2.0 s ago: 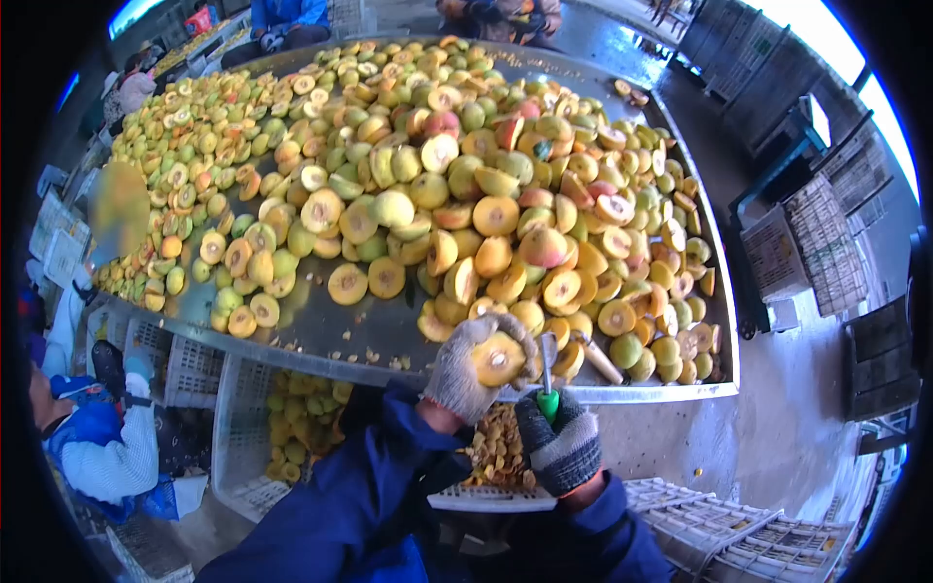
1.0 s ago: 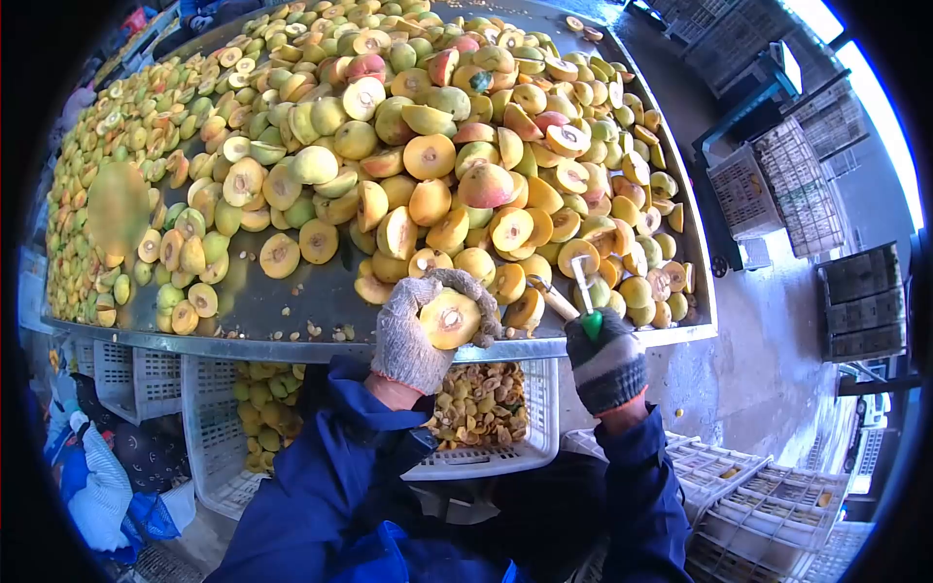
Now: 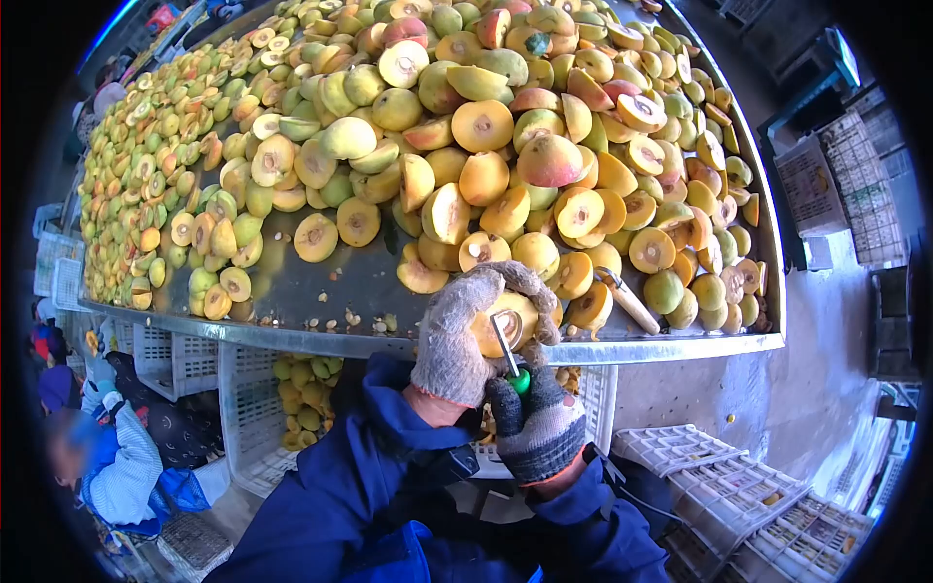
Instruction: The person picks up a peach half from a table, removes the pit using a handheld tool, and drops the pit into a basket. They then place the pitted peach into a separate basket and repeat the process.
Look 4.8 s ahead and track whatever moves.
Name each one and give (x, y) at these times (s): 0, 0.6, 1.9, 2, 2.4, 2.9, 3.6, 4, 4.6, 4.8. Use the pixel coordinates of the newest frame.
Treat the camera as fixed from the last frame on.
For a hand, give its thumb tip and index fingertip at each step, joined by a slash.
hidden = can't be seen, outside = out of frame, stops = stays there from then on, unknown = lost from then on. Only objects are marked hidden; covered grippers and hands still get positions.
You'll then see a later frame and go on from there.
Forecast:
green-handled pitting tool: (515, 370) (509, 375) (510, 382) (511, 388) (538, 448) (519, 438) (570, 357) (517, 388) (503, 390) (498, 393)
yellow peach half: (504, 324) (508, 332) (511, 334) (512, 341) (428, 375) hidden hidden hidden hidden hidden
yellow peach half: (315, 236) (315, 236) (315, 236) (315, 236) (315, 236) (319, 224) (525, 342) (493, 328) (493, 346) (490, 347)
left hand: (487, 275)/(528, 285) (494, 291)/(527, 300) (505, 285)/(535, 292) (496, 278)/(528, 288) (424, 324)/(469, 354) (335, 234)/(314, 222) (476, 324)/(534, 287) (474, 287)/(510, 264) (476, 302)/(518, 301) (470, 301)/(511, 303)
right hand: (497, 387)/(509, 370) (490, 386)/(502, 371) (496, 402)/(485, 432) (507, 406)/(490, 451) (534, 463)/(552, 456) (500, 459)/(519, 453) (539, 380)/(530, 380) (489, 403)/(505, 393) (480, 400)/(491, 394) (473, 407)/(480, 399)

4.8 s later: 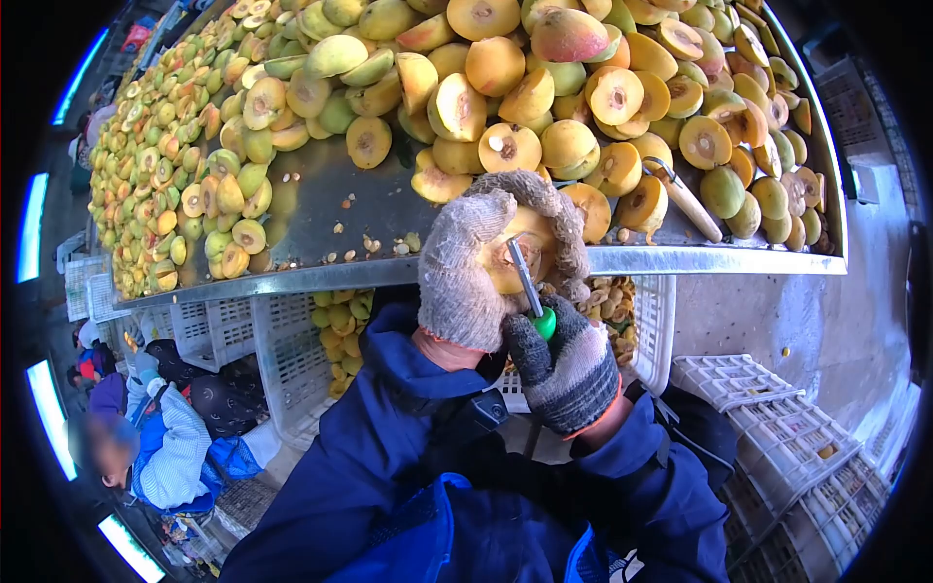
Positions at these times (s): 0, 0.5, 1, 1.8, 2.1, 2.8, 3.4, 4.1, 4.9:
green-handled pitting tool: (539, 312) (538, 312) (531, 325) (603, 346) (737, 341) (638, 319) (628, 278) (546, 321) (530, 331)
yellow peach half: (522, 252) (524, 255) (521, 267) (561, 273) (580, 399) hidden hidden hidden hidden
yellow peach half: (369, 141) (369, 141) (369, 141) (369, 141) (369, 141) (392, 173) (544, 274) (519, 269) (518, 278)
left hand: (487, 194)/(541, 193) (503, 188)/(554, 196) (491, 177)/(556, 214) (551, 224)/(598, 227) (593, 385)/(607, 351) (398, 173)/(378, 153) (532, 248)/(543, 225) (487, 214)/(548, 222) (493, 228)/(544, 238)
right hand: (508, 331)/(519, 321) (505, 331)/(511, 332) (503, 355)/(499, 389) (566, 364)/(598, 356) (699, 332)/(678, 335) (590, 339)/(589, 339) (579, 325)/(574, 288) (519, 340)/(542, 332) (503, 348)/(511, 348)

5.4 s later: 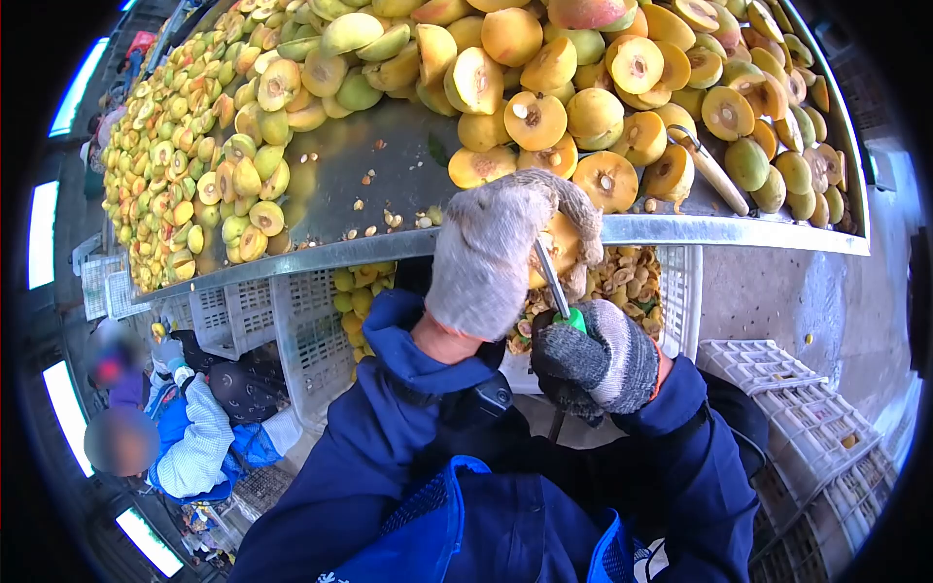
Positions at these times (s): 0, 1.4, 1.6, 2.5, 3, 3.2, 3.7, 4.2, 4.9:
green-handled pitting tool: (564, 312) (552, 328) (512, 333) (527, 317) (527, 336) (523, 333) (538, 336) (544, 340) (535, 335)
yellow peach half: hidden (270, 223) (420, 259) (493, 269) (491, 286) (489, 289) (508, 288) (518, 294) (520, 302)
left hand: (546, 192)/(581, 226) (232, 204)/(277, 180) (367, 225)/(433, 200) (455, 223)/(510, 228) (448, 243)/(506, 240) (447, 254)/(495, 238) (473, 245)/(523, 242) (517, 242)/(533, 266) (530, 241)/(538, 260)
right hand: (536, 335)/(551, 381) (529, 356)/(539, 347) (493, 357)/(507, 350) (503, 334)/(524, 322) (497, 361)/(502, 363) (499, 358)/(506, 360) (509, 360)/(520, 375) (515, 370)/(527, 383) (516, 363)/(510, 351)

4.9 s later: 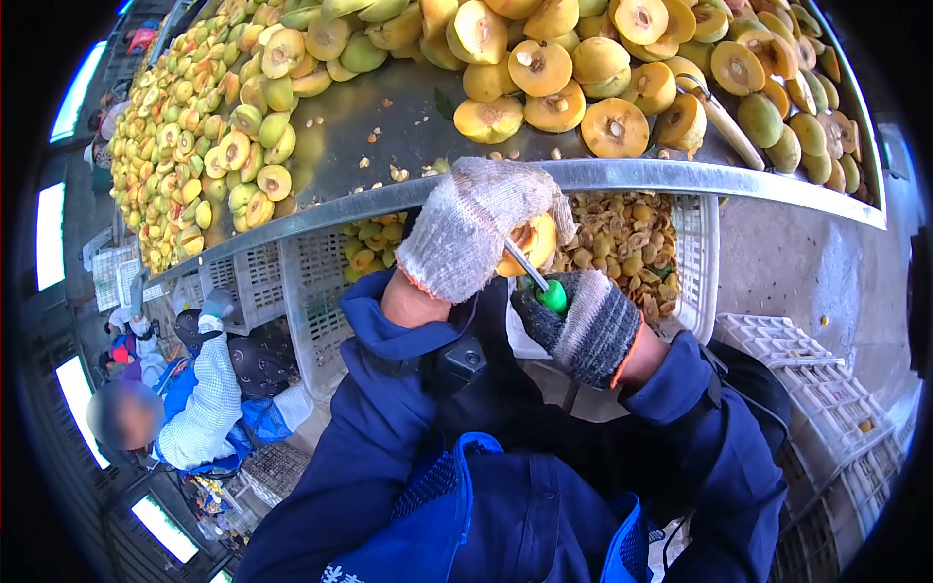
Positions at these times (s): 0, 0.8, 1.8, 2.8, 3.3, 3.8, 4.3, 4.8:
green-handled pitting tool: (545, 287) (537, 297) (633, 330) (537, 264) (538, 259) (525, 264) (530, 259) (518, 269)
yellow peach half: (528, 245) (539, 234) (519, 215) hidden hidden hidden hidden hidden
yellow peach half: hidden hidden hidden (310, 164) (486, 199) (487, 204) stops
left hand: (536, 177)/(546, 203) (532, 190)/(542, 192) (516, 188)/(541, 182) (264, 135)/(323, 122) (430, 145)/(514, 145) (440, 159)/(509, 162) (449, 160)/(508, 156) (448, 158)/(511, 166)
right hand: (526, 316)/(520, 305) (508, 338)/(484, 324) (614, 341)/(618, 384) (517, 299)/(527, 283) (521, 276)/(542, 261) (505, 279)/(522, 271) (505, 272)/(527, 259) (494, 286)/(498, 273)

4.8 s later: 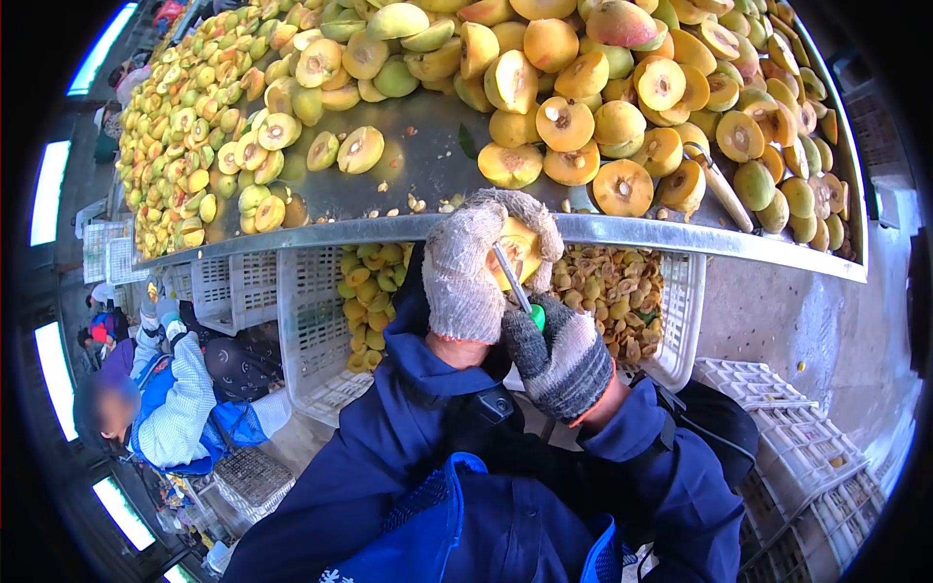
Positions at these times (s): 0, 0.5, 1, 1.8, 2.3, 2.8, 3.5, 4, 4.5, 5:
green-handled pitting tool: (528, 309) (543, 327) (592, 382) (602, 327) (557, 336) (554, 329) (545, 337) (549, 338) (546, 331) (545, 331)
yellow peach half: (513, 254) (542, 263) (486, 238) hidden hidden hidden hidden hidden hidden hidden
yellow peach half: (360, 149) (360, 149) (360, 149) (343, 162) (522, 276) (522, 275) (519, 290) (522, 298) (527, 283) (527, 285)
left hand: (482, 204)/(535, 218) (508, 193)/(573, 228) (450, 183)/(521, 208) (359, 157)/(370, 150) (480, 223)/(552, 224) (483, 229)/(540, 219) (471, 239)/(543, 240) (448, 282)/(550, 188) (479, 224)/(545, 232) (483, 225)/(544, 235)
right hand: (506, 323)/(508, 311) (548, 333)/(536, 399) (580, 397)/(598, 392) (590, 332)/(581, 363) (530, 355)/(551, 344) (534, 345)/(555, 336) (519, 345)/(539, 334) (522, 354)/(546, 326) (521, 336)/(532, 333) (521, 336)/(536, 332)

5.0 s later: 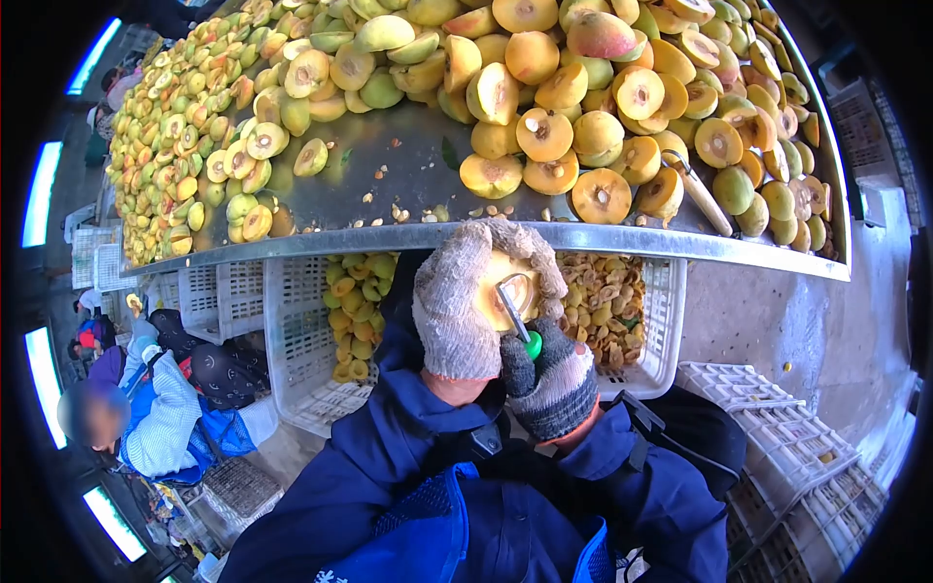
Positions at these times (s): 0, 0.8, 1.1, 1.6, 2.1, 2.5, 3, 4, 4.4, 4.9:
green-handled pitting tool: (526, 337) (521, 339) (513, 345) (530, 363) (561, 351) (581, 343) (542, 334) (528, 340) (558, 325) (557, 342)
yellow peach half: (506, 291) (497, 288) (492, 296) (510, 322) (415, 312) hidden hidden hidden hidden hidden
yellow peach half: (311, 157) (311, 157) (311, 157) (311, 157) (311, 157) (312, 152) (468, 257) (498, 287) hidden hidden
left hand: (463, 234)/(522, 244) (434, 235)/(488, 241) (443, 231)/(500, 246) (514, 259)/(549, 275) (462, 288)/(463, 270) (321, 149)/(297, 136) (419, 222)/(507, 206) (495, 227)/(530, 259) (507, 234)/(529, 247) (513, 240)/(533, 268)
right hand: (502, 341)/(517, 338) (498, 339)/(505, 338) (486, 354)/(492, 353) (532, 373)/(532, 426) (601, 365)/(601, 388) (559, 355)/(562, 379) (505, 352)/(522, 346) (503, 360)/(520, 362) (521, 380)/(541, 386) (525, 403)/(522, 389)

